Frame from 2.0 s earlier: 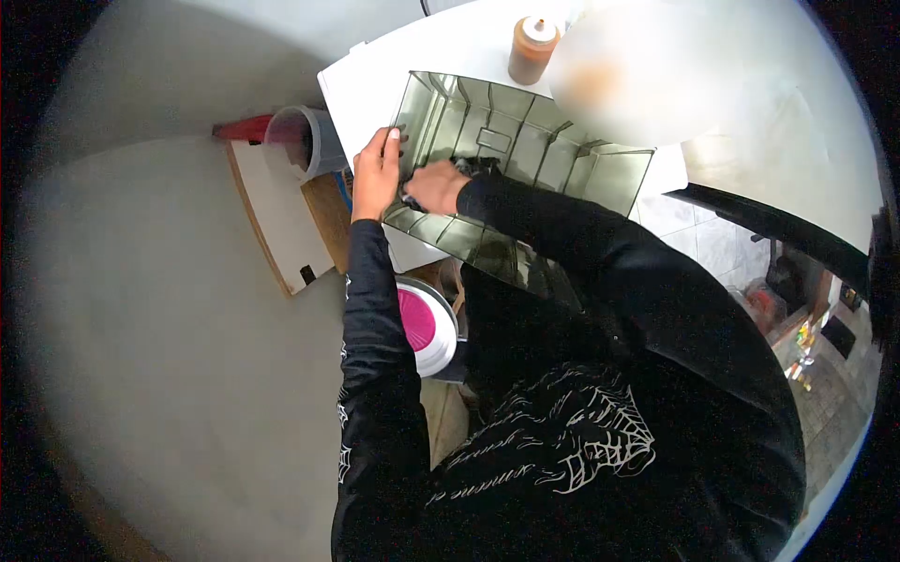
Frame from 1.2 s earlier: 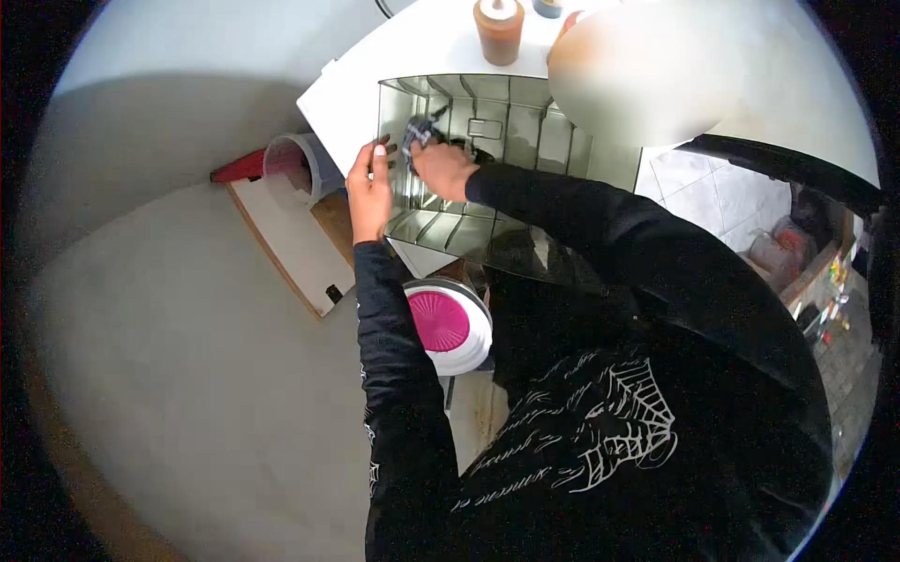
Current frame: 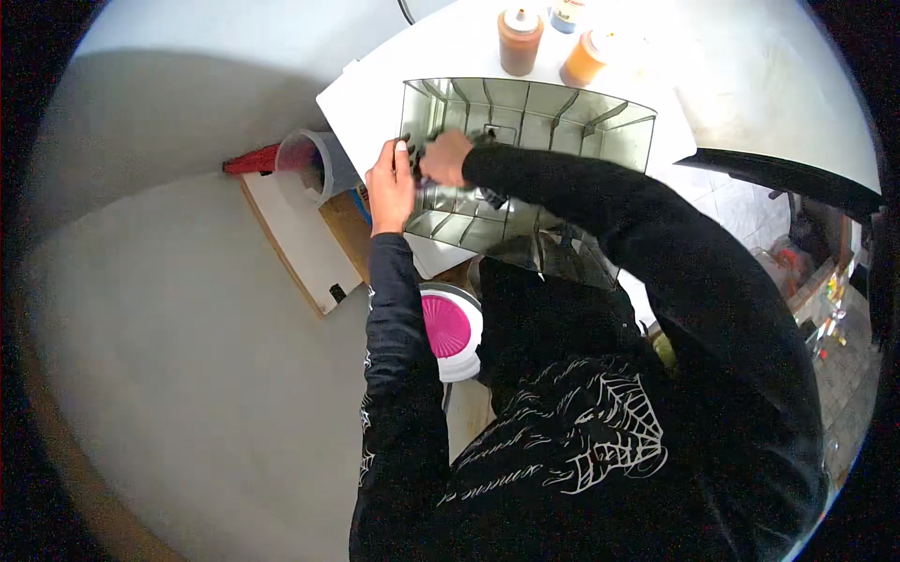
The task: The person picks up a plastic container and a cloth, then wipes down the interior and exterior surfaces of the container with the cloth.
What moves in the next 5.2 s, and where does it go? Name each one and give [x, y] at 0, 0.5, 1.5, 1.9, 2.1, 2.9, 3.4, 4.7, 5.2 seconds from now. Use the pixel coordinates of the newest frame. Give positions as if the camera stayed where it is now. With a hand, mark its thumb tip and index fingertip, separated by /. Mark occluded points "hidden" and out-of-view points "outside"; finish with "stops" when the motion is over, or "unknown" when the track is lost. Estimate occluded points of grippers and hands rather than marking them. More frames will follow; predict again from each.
dark checkered cloth: [433, 163] [451, 143] [449, 126] [465, 207] [452, 201] [464, 199] [476, 160] [444, 123] [445, 126]
left hand: [401, 145]/[403, 143] [407, 138]/[408, 137] [405, 143]/[406, 150] [406, 138]/[405, 146] [406, 141]/[404, 149] [409, 134]/[406, 144] [408, 142]/[407, 147] [412, 159]/[418, 154] [408, 163]/[414, 161]
right hand: [443, 172]/[443, 172] [436, 170]/[440, 171] [472, 149]/[471, 132] [448, 200]/[451, 192] [451, 194]/[456, 185] [467, 204]/[467, 192] [462, 148]/[483, 140] [418, 144]/[438, 143] [419, 140]/[428, 130]

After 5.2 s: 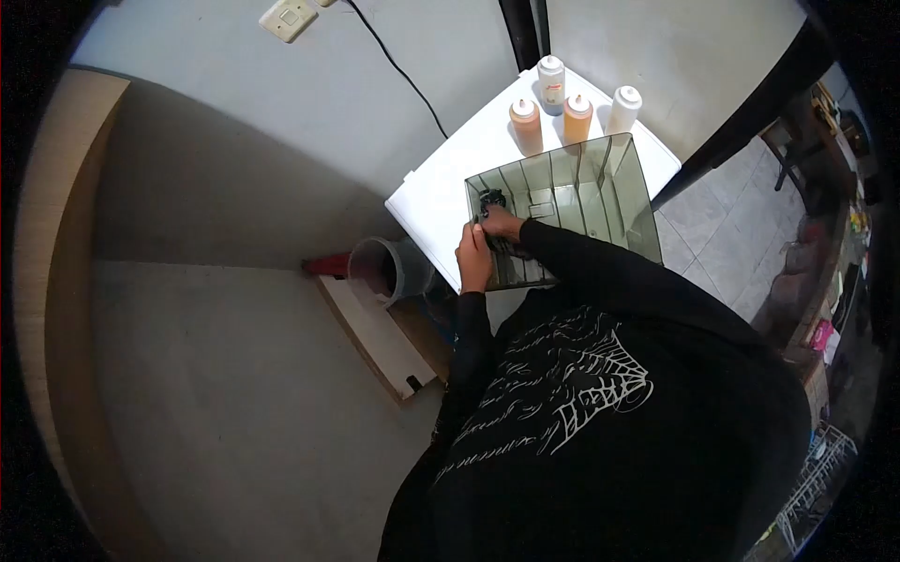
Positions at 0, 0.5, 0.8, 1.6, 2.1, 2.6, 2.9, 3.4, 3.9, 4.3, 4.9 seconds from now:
translucent green plastic container: [565, 218] [569, 216] [567, 215] [566, 215] [570, 216] [566, 203] [568, 206] [577, 213] [589, 223] [590, 224] [593, 232]
dark checkered cloth: [494, 209] [489, 183] [520, 211] [517, 219] [522, 188] [517, 211] [524, 228] [519, 231] [534, 190] [538, 194] [534, 237]
left hand: [478, 224]/[480, 227] [483, 221]/[485, 225] [481, 222]/[483, 228] [481, 222]/[482, 228] [483, 221]/[484, 226] [481, 218]/[483, 225] [482, 219]/[483, 223] [490, 222]/[490, 226] [501, 219]/[500, 223] [504, 222]/[504, 227] [509, 231]/[508, 236]
right hand: [476, 223]/[481, 217] [481, 195]/[491, 199] [514, 209]/[528, 214] [506, 198]/[510, 200] [501, 188]/[515, 169] [505, 201]/[515, 182] [497, 231]/[509, 204] [493, 201]/[503, 205] [504, 197]/[525, 176] [506, 204]/[529, 181] [511, 227]/[525, 220]

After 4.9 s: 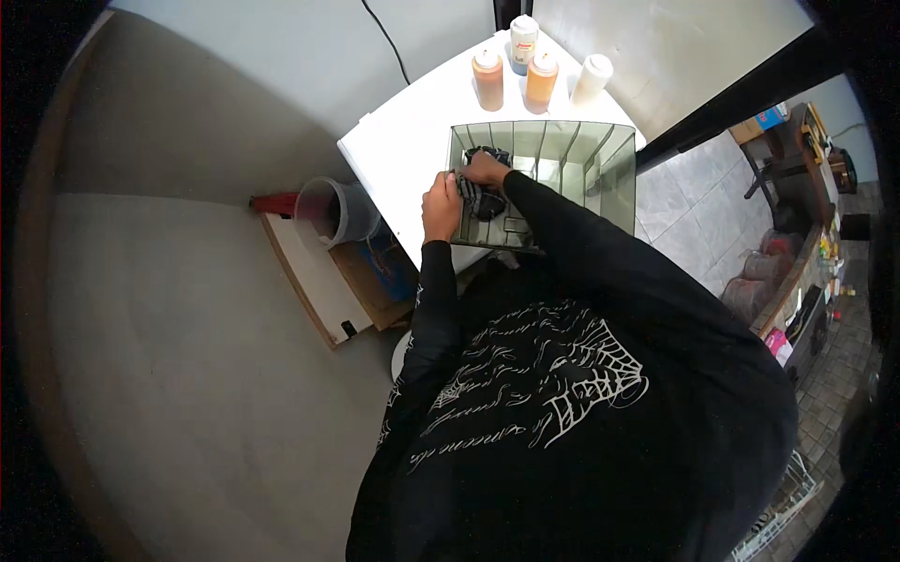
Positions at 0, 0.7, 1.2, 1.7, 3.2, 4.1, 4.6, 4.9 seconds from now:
dark checkered cloth: [482, 188] [509, 198] [501, 179] [500, 188] [509, 220] [502, 233] [507, 239] [508, 240]
right hand: [459, 175]/[475, 171] [506, 197]/[525, 174] [495, 169]/[498, 148] [485, 181]/[500, 163] [522, 228]/[504, 213] [509, 231]/[497, 226] [511, 236]/[509, 235] [516, 233]/[507, 233]

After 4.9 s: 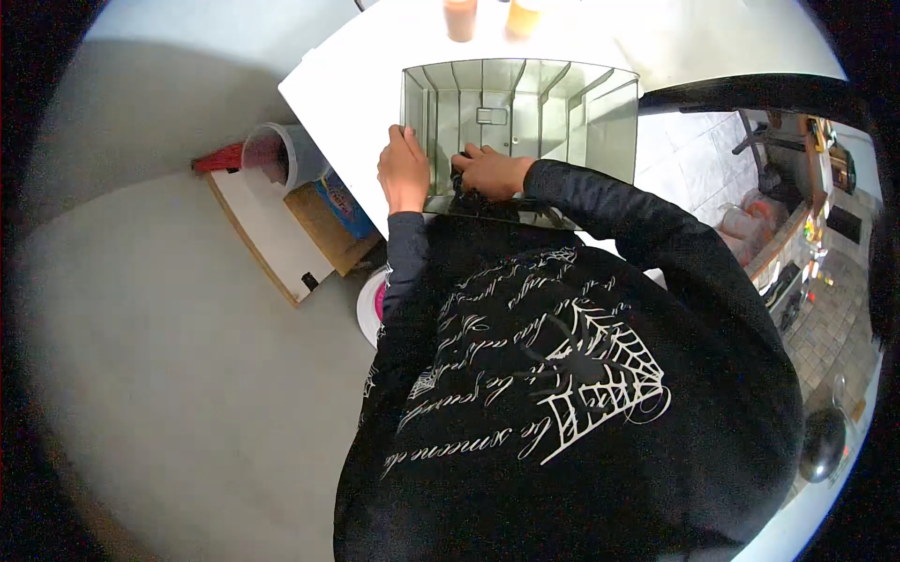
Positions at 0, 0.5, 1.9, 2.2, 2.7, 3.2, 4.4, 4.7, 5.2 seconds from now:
dark checkered cloth: [475, 197] [479, 195] [488, 199] [489, 189] [493, 155] [496, 157] [498, 138] [499, 135] [497, 114]
right hand: [485, 189]/[474, 188] [490, 191]/[479, 188] [498, 187]/[491, 180] [505, 182]/[492, 176] [509, 141]/[497, 132] [504, 134]/[498, 121] [514, 129]/[505, 102] [506, 133]/[507, 96] [512, 96]/[515, 98]

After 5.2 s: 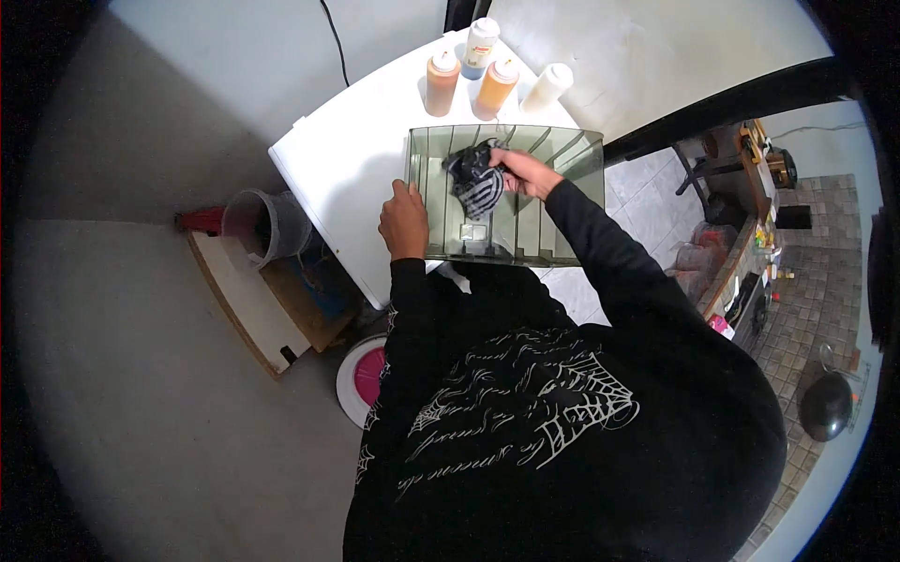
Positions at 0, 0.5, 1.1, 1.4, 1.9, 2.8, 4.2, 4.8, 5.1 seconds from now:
translucent green plastic container: [505, 194] [503, 194] [504, 191] [503, 193] [505, 198] [500, 196] [509, 178] stops
dark checkered cloth: [477, 177] [500, 160] [502, 208] [496, 236] [510, 253] [526, 253] [491, 155] [503, 149] [519, 139]
left hand: [414, 186]/[404, 194] [415, 186]/[406, 195] [418, 181]/[408, 156] [416, 177]/[408, 154] [417, 176]/[413, 155] [414, 169]/[407, 158] [422, 160]/[418, 162] [422, 162]/[417, 168] [423, 165]/[416, 172]
right hand: [488, 161]/[491, 163] [529, 178]/[520, 164] [507, 199]/[502, 168] [511, 239]/[506, 222] [501, 258]/[498, 249] [525, 265]/[518, 255] [510, 155]/[505, 154] [523, 141]/[522, 135] [540, 128]/[536, 118]

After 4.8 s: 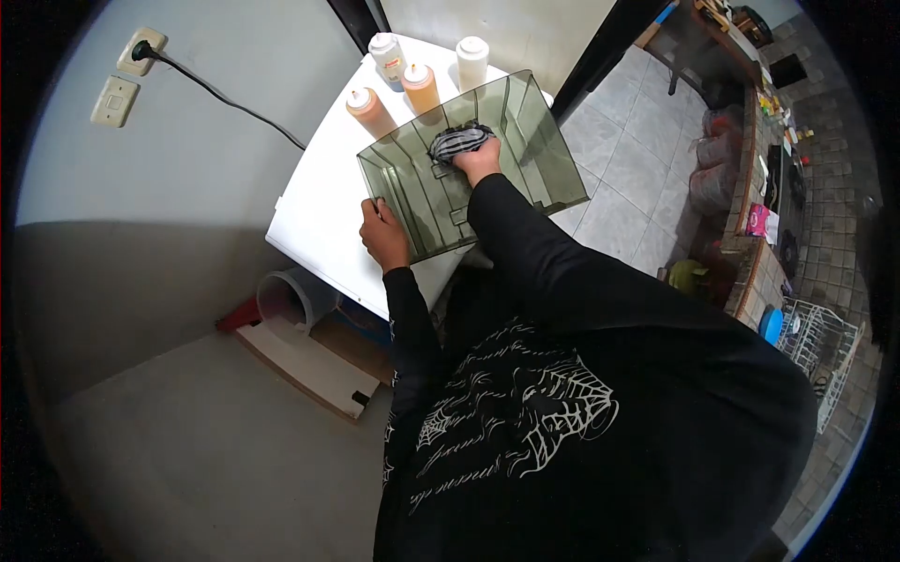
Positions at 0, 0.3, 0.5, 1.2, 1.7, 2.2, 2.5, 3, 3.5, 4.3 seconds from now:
dark checkered cloth: [458, 143] [461, 131] [476, 116] [473, 111] [465, 118] [474, 116] [468, 122] [465, 126] [483, 157] [495, 167]
right hand: [474, 126]/[469, 122] [476, 109]/[466, 104] [506, 97]/[485, 88] [476, 94]/[503, 99] [469, 98]/[483, 110] [457, 110]/[478, 111] [444, 119]/[482, 117] [445, 151]/[477, 124] [486, 173]/[489, 143] [492, 176]/[497, 145]

